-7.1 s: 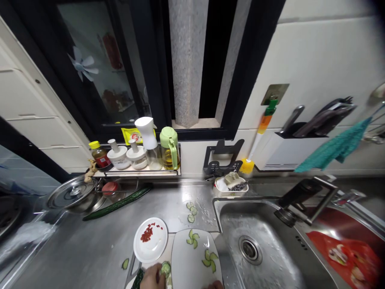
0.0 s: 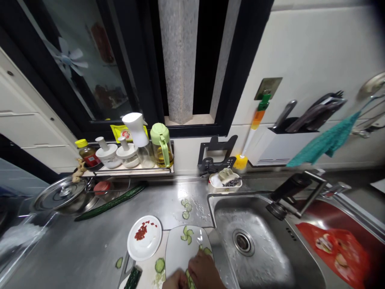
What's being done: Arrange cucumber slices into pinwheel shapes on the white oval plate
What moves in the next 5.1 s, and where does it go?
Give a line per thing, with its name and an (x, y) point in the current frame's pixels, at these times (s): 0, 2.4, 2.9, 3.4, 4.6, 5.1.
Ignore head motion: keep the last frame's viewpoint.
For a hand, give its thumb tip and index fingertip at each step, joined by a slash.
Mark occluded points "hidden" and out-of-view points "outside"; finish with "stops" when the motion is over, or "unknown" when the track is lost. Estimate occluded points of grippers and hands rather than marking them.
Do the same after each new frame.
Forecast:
half-moon cucumber slice: hidden (160, 263) (161, 263) (165, 263) (176, 269) (173, 260)

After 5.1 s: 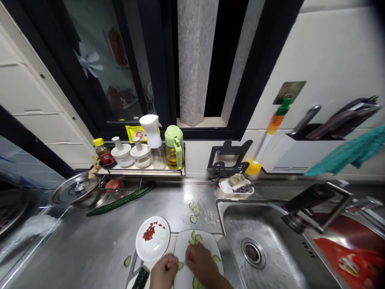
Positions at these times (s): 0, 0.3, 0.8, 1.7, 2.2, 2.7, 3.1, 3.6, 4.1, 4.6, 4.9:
half-moon cucumber slice: (186, 266) (185, 261) (184, 254) (184, 259) stops
half-moon cucumber slice: hidden hidden hidden (168, 266) (168, 266) (168, 269) (176, 276) (180, 279) (179, 267) (181, 259) (182, 259)
half-moon cucumber slice: hidden hidden hidden hidden hidden hidden hidden hidden (184, 279) (182, 270) (183, 269)
left hand: (177, 264)/(177, 266) (173, 259)/(175, 264) (173, 258)/(175, 259) (165, 263)/(166, 260) (162, 269)/(165, 268) (163, 271)/(164, 274) (176, 278)/(173, 280) (177, 265)/(175, 280) (182, 267)/(180, 265) (175, 254)/(178, 259) (175, 254)/(178, 258)
right hand: (191, 261)/(188, 260) (187, 254)/(185, 257) (187, 253)/(186, 255) (190, 267)/(189, 267) unknown

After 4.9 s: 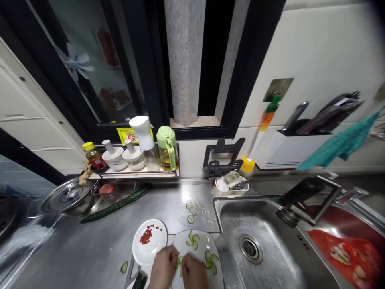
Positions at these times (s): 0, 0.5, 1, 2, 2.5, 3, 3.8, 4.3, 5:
small red chili piece: hidden hidden hidden (142, 241) (142, 241) (144, 248) (180, 264) stops
left hand: (173, 255)/(175, 260) (173, 255)/(176, 259) (174, 253)/(178, 257) (137, 242)/(140, 241) (138, 241)/(142, 242) (142, 248)/(145, 253) (176, 262)/(178, 270) (175, 262)/(178, 268) (144, 254)/(147, 255)
right hand: (189, 264)/(182, 267) (188, 264)/(181, 265) (187, 262)/(181, 262) (192, 273)/(185, 271) (193, 276)/(186, 273) (194, 278)/(187, 274) (187, 274)/(180, 265) (186, 270)/(180, 265) (191, 273)/(184, 265)

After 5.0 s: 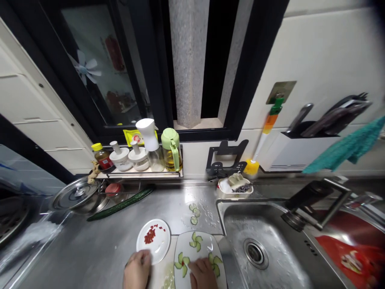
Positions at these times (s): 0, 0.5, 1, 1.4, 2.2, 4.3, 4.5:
small red chili piece: (146, 242) (146, 241) (146, 246) (180, 243) (197, 243) stops
left hand: (148, 254)/(150, 255) (143, 242)/(146, 243) (142, 248)/(145, 250) (177, 244)/(181, 247) (192, 242)/(196, 246) (142, 242)/(145, 243) (150, 243)/(153, 246)
right hand: (194, 275)/(187, 267) (197, 279)/(189, 271) (196, 279)/(189, 271) (202, 270)/(196, 263) (203, 253)/(196, 243) unknown

